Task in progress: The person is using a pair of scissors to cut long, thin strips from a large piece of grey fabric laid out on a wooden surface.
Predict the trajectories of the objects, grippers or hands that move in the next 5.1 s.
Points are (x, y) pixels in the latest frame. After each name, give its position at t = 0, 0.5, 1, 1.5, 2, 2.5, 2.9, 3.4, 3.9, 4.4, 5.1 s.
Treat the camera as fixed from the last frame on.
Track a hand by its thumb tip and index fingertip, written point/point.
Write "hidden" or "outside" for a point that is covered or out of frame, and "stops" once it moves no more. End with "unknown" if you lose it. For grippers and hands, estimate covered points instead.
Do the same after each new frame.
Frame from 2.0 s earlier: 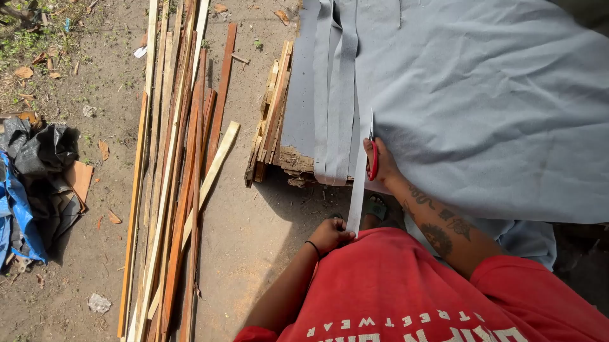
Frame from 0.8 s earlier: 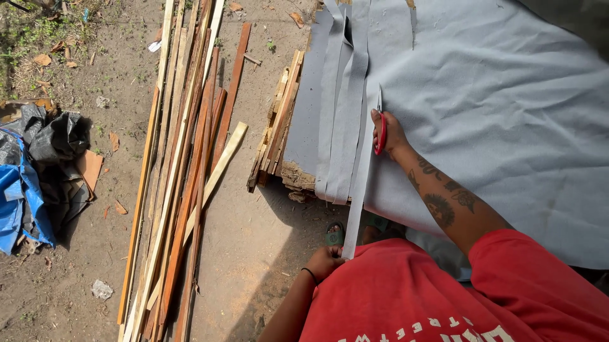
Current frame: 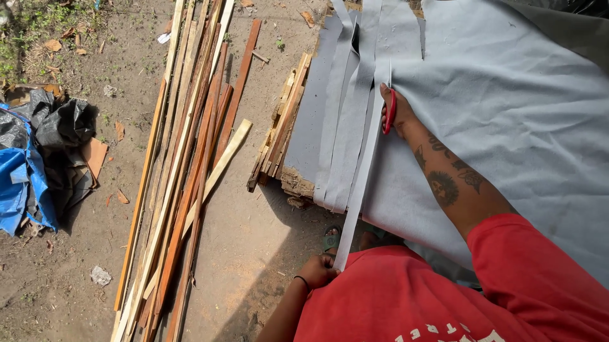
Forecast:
red-handled scissors: (390, 98) (391, 76) (388, 64) (390, 46) (391, 35) (397, 21) (398, 14) (408, 11) (447, 163) (422, 289) (380, 304)
large grey fabric sheet: (495, 138) (495, 138) (495, 138) (495, 138) (495, 138) (495, 138) (495, 138) (495, 138) (495, 138) (495, 138) (524, 178)
grey fabric strip: (372, 138) (372, 133) (369, 131) (369, 124) (371, 120) (372, 120) (370, 118) (375, 120) (370, 123) (345, 104) (346, 94)
left hand: (340, 273)/(333, 272) (344, 270)/(334, 270) (335, 285)/(330, 281) (340, 275)/(336, 276) (344, 280)/(343, 280) (349, 276)/(346, 277) (352, 271)/(348, 273) (355, 260)/(354, 261) (275, 207)/(274, 206) (355, 178)/(355, 156) (370, 221)/(361, 219)
right hand: (382, 82)/(379, 91) (382, 61)/(383, 78) (381, 48)/(377, 64) (378, 30)/(377, 41) (378, 21)/(383, 38) (385, 6)/(388, 24) (377, 6)/(378, 21) (394, 19)/(391, 31) (442, 157)/(434, 160) (420, 282)/(413, 277) (372, 298)/(371, 293)

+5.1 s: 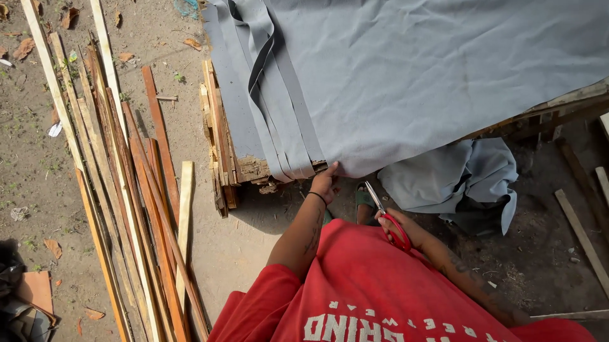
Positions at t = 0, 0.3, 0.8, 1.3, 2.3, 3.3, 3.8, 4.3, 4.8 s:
red-handled scissors: (388, 219) (378, 220) (362, 210) (362, 209) (359, 196) (348, 165) (339, 151) (332, 131) (323, 110)
large grey fabric sheet: (433, 62) (437, 60) (435, 74) (436, 75) (433, 69) (409, 63) stops
grey fabric strip: hidden hidden hidden hidden (340, 177) (340, 174) (331, 163) (326, 153) (317, 131)
left hand: (339, 160)/(333, 168) (346, 179)/(338, 180) (344, 187)/(338, 182) (343, 186)/(337, 182) (346, 193)/(341, 187) (352, 205)/(345, 199) (342, 207)/(335, 202) stops
right hand: (379, 218)/(376, 218) (368, 218)/(366, 221) (350, 206)/(350, 207) (352, 205)/(354, 211) (348, 191)/(350, 196) (338, 159)/(341, 161) (328, 143)/(330, 149) (321, 124)/(323, 131) (310, 101)/(314, 111)

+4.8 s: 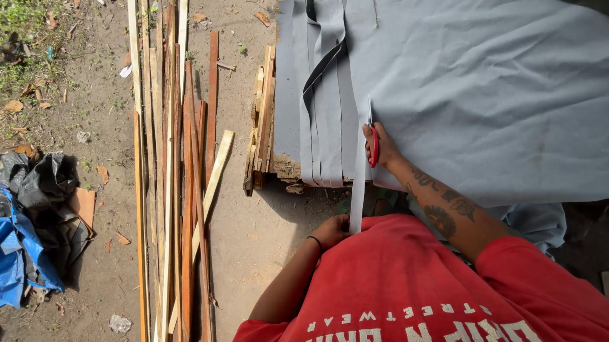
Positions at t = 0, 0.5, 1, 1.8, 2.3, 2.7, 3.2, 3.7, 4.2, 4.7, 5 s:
red-handled scissors: (373, 136) (371, 109) (371, 80) (366, 28) outside outside outside (436, 162) (425, 235) (428, 257) (418, 257)
large grey fabric sheet: (485, 97) (485, 97) (485, 97) (485, 97) (485, 97) (485, 97) (485, 97) (485, 97) (499, 113) (490, 126) (490, 121)
grey fabric strip: (361, 157) (358, 139) (359, 124) (356, 103) (356, 94) (360, 91) (346, 93) (343, 99) stops
left hand: (360, 237)/(355, 231) (354, 235)/(350, 231) (352, 230)/(349, 227) (350, 220)/(350, 221) (347, 223)/(343, 223) (352, 223)/(350, 224) (353, 212)/(355, 210) (375, 192)/(368, 190) (396, 204)/(388, 199) (390, 218)/(385, 209) (393, 226)/(387, 216)
right hand: (363, 123)/(364, 133) (361, 98)/(362, 111) (360, 64)/(362, 79) (357, 14)/(363, 31) outside outside outside (423, 168)/(422, 163) (422, 247)/(422, 239) (419, 252)/(417, 263) (406, 252)/(407, 264)

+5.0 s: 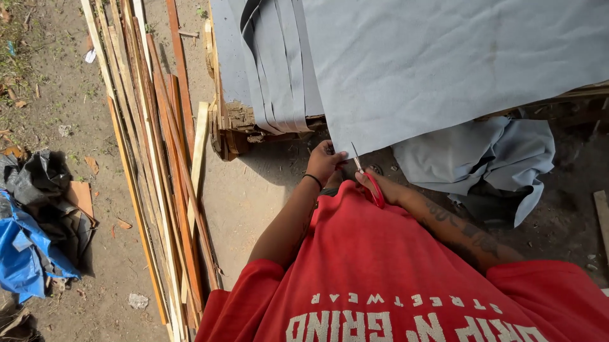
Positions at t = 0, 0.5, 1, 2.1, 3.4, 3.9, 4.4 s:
red-handled scissors: (368, 178) (361, 177) (358, 163) (345, 115) (324, 42) (315, 13) outside
large grey fabric sheet: (452, 38) (454, 40) (461, 36) (452, 4) stops
grey fabric strip: hidden hidden (342, 143) (338, 132) (330, 94) (326, 70) (323, 56)
left hand: (346, 153)/(341, 146) (346, 156)/(340, 148) (346, 158)/(340, 150) (341, 165)/(336, 162) (327, 171)/(330, 162) (331, 172)/(330, 165) (323, 171)/(322, 165)
right hand: (354, 172)/(361, 188) (350, 171)/(354, 182) (346, 152)/(350, 160) (334, 105)/(338, 103) (309, 30)/(316, 33) (301, 2)/(306, 16) outside

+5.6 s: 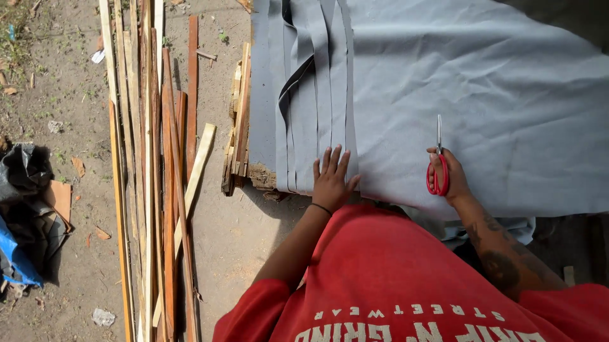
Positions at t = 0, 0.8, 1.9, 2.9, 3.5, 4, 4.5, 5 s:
red-handled scissors: (439, 160) (415, 260) (397, 271) (393, 254) (390, 242) (392, 233) (389, 223) (386, 210)
large grey fabric sheet: (481, 106) (481, 106) (488, 162) (492, 151) (485, 115) stops
grey fabric strip: (339, 90) (318, 108) stops
grey fabric strip: hidden hidden hidden (378, 241) (376, 237) (377, 235) (375, 228) (374, 219)
left hand: (359, 175)/(347, 151) (379, 222)/(366, 213) (384, 254)/(379, 247) (384, 265)/(377, 258) (381, 269)/(374, 261) (381, 273)/(373, 266) (378, 274)/(370, 266) (376, 275)/(368, 266)
right hand: (433, 154)/(427, 151) (406, 260)/(405, 248) (384, 272)/(387, 257) (383, 248)/(384, 253) (381, 238)/(382, 245) (384, 229)/(383, 233) (382, 216)/(380, 221) (378, 205)/(376, 210)

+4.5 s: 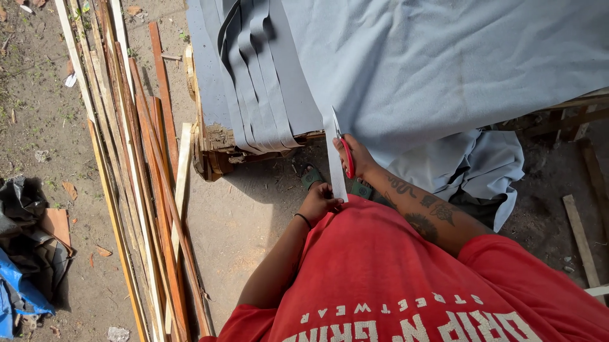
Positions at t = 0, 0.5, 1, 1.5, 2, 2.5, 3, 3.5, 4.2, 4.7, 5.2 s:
red-handled scissors: (344, 145) (340, 135) (331, 118) (326, 107) (327, 99) (323, 86) (318, 67) (313, 53) (309, 47) (295, 15) outside
grey fabric strip: (333, 157) (331, 148) (324, 139) (317, 128) (320, 125) (317, 118) (313, 107) (310, 96) (296, 54) (286, 33) (286, 33)
left hand: (345, 200)/(336, 196) (342, 202)/(334, 196) (333, 201)/(325, 196) (324, 202)/(325, 194) (331, 202)/(331, 194) (324, 201)/(324, 191) (324, 199)/(323, 190) (323, 196)/(324, 190) (333, 102)/(320, 80) (331, 100)/(318, 80) (334, 104)/(318, 79)
right hand: (333, 138)/(336, 147) (329, 130)/(332, 140) (319, 109)/(328, 122) (315, 99)/(321, 112) (315, 90)/(320, 103) (311, 78)/(317, 91) (305, 59)/(312, 74) (298, 42)/(305, 54) (296, 37)/(303, 52) (283, 7)/(289, 22) outside

